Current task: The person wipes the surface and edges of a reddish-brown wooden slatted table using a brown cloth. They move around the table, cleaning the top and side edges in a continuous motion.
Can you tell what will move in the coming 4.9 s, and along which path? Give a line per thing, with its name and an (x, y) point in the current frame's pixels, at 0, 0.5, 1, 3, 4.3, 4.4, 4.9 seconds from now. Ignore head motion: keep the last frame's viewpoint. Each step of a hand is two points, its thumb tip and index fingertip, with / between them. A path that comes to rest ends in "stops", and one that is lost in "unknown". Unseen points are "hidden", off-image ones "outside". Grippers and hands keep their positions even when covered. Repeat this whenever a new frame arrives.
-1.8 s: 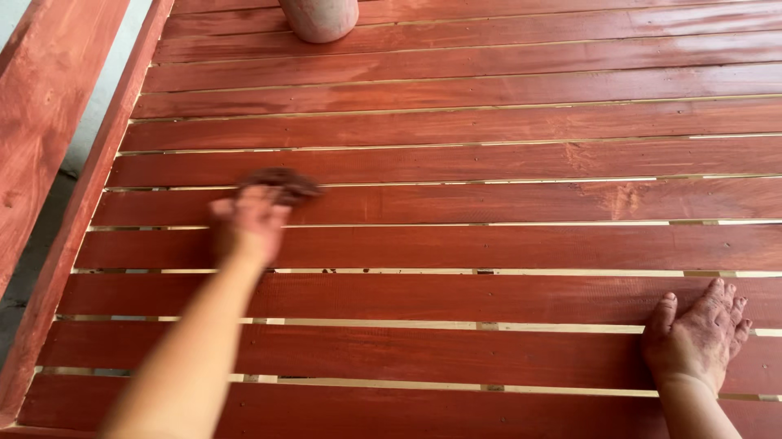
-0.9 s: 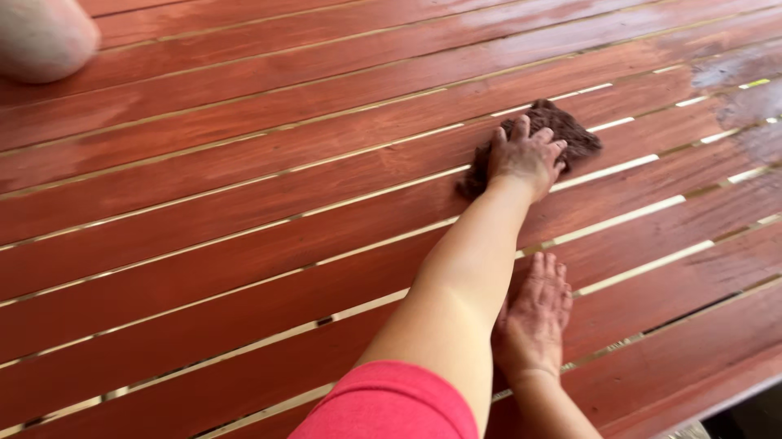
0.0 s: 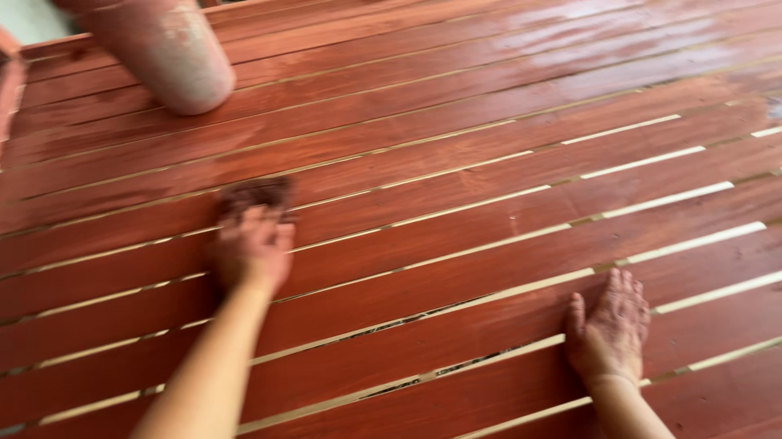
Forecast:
brown cloth: (254, 205) (555, 135) (346, 163) (28, 252) (548, 153) (483, 168) (264, 285)
left hand: (291, 225)/(283, 209) (588, 154)/(588, 135) (353, 190)/(349, 169) (58, 256)/(30, 244) (557, 179)/(552, 156) (487, 196)/(488, 174) (284, 295)/(265, 267)

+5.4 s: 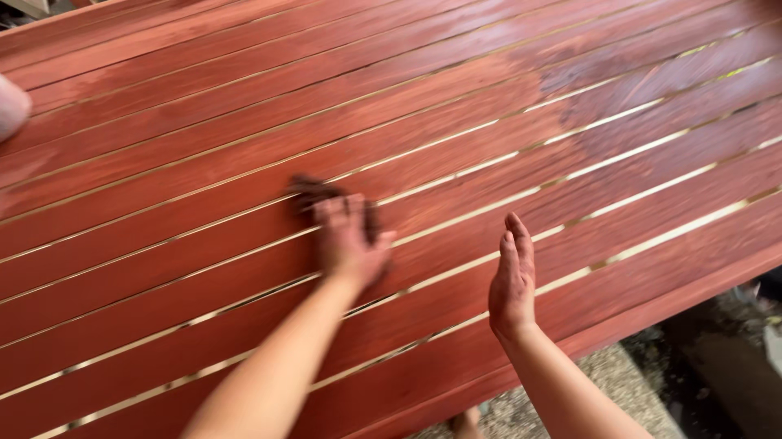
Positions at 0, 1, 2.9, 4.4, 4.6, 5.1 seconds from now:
brown cloth: (336, 217) (222, 291) (399, 254) outside outside (774, 204)
left hand: (389, 234)/(357, 198) (217, 291)/(219, 269) (359, 266)/(359, 262) outside outside (717, 233)/(750, 222)
right hand: (510, 238)/(513, 214) (532, 231)/(523, 210) (658, 228)/(631, 205) outside outside outside

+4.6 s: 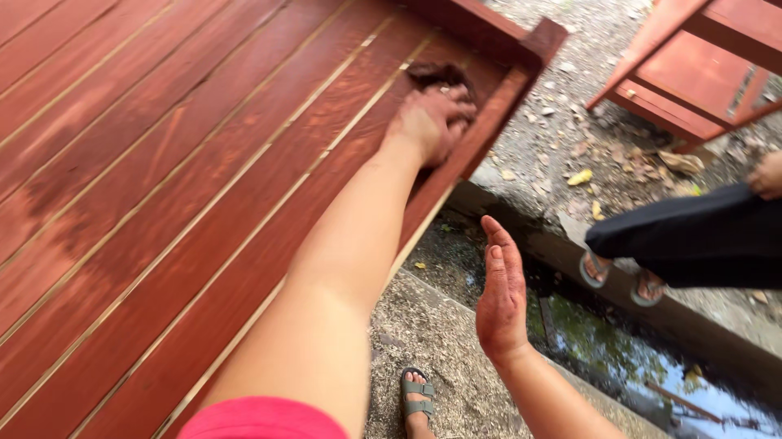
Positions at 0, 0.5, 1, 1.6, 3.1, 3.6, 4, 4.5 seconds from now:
brown cloth: (440, 90) (388, 190) outside (357, 233) (260, 336) outside outside (340, 224)
left hand: (461, 128)/(471, 113) (360, 242)/(381, 216) outside (344, 270)/(358, 244) (236, 377)/(234, 361) outside outside (403, 220)/(383, 179)
right hand: (498, 252)/(489, 222) (440, 287)/(437, 253) (316, 334)/(342, 291) (422, 251)/(428, 221) (414, 273)/(410, 244) (295, 349)/(300, 309) (318, 326)/(320, 289) (496, 224)/(486, 201)

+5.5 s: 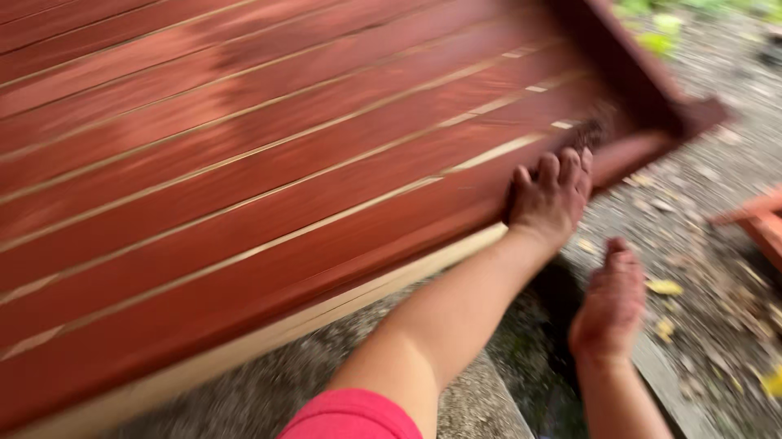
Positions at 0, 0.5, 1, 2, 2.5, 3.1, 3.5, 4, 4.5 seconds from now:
brown cloth: (580, 144) (301, 268) outside (435, 239) (361, 269) (147, 355) (358, 271) (551, 195) (586, 229)
left hand: (575, 191)/(585, 153) (283, 297)/(292, 271) outside (415, 227)/(424, 219) (345, 256)/(348, 274) (82, 364)/(119, 333) (333, 258)/(348, 258) (545, 179)/(554, 172) (570, 229)/(585, 227)
right hand: (627, 254)/(618, 239) (436, 216)/(434, 195) (342, 228)/(347, 205) (576, 201)/(554, 172) (526, 229)/(518, 212) (462, 260)/(459, 242) (538, 247)/(530, 232) (657, 258)/(647, 242) (599, 248)/(610, 218)

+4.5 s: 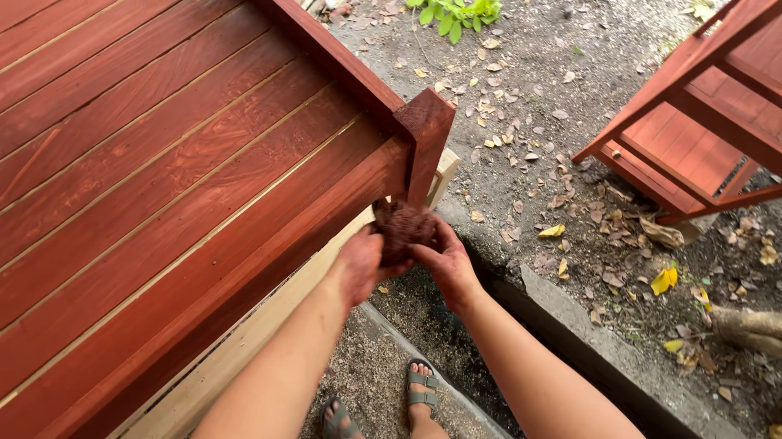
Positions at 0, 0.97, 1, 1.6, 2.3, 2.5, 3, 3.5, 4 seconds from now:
brown cloth: (402, 230) (389, 287) (390, 287) (425, 287) (375, 215) (409, 205) (404, 192) (407, 187) (405, 207)
left hand: (388, 235)/(404, 228) (368, 256)/(385, 251) (358, 257)/(377, 258) (403, 268)/(415, 264) (320, 236)/(324, 189) (316, 241)/(322, 191) (302, 236)/(314, 198) stops
right hand: (414, 247)/(423, 212) (393, 288)/(383, 276) (395, 288)/(384, 276) (411, 274)/(405, 262) (356, 207)/(364, 193) (377, 193)/(377, 187) (363, 189)/(385, 174) (360, 181)/(380, 168) (376, 189)/(388, 179)

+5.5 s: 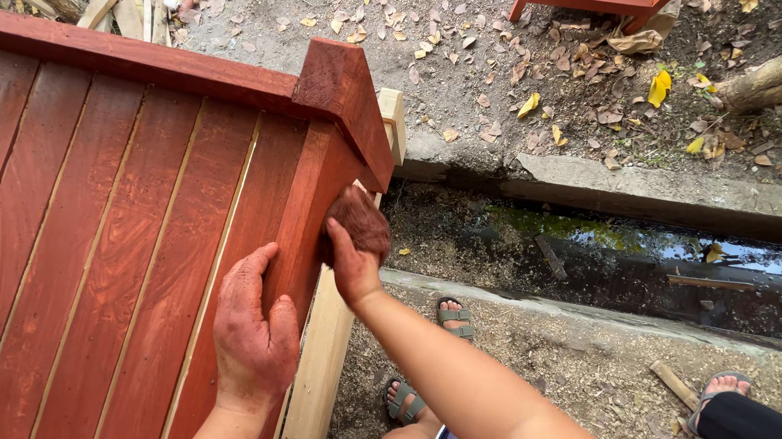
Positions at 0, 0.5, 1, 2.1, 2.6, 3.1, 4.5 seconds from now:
brown cloth: (358, 224) (370, 218) (400, 187) (367, 189) (357, 196) (377, 243) (122, 428)
left hand: (278, 297)/(266, 247) (278, 296)/(268, 247) (281, 295)/(270, 247) (284, 296)/(269, 245) (287, 293)/(271, 245) (315, 280)/(277, 224) outside/(74, 397)
right hand: (334, 222)/(346, 193) (351, 203)/(346, 203) (372, 197)/(371, 189) (349, 183)/(340, 185) (363, 182)/(351, 173) (363, 200)/(351, 211) (226, 204)/(226, 191)

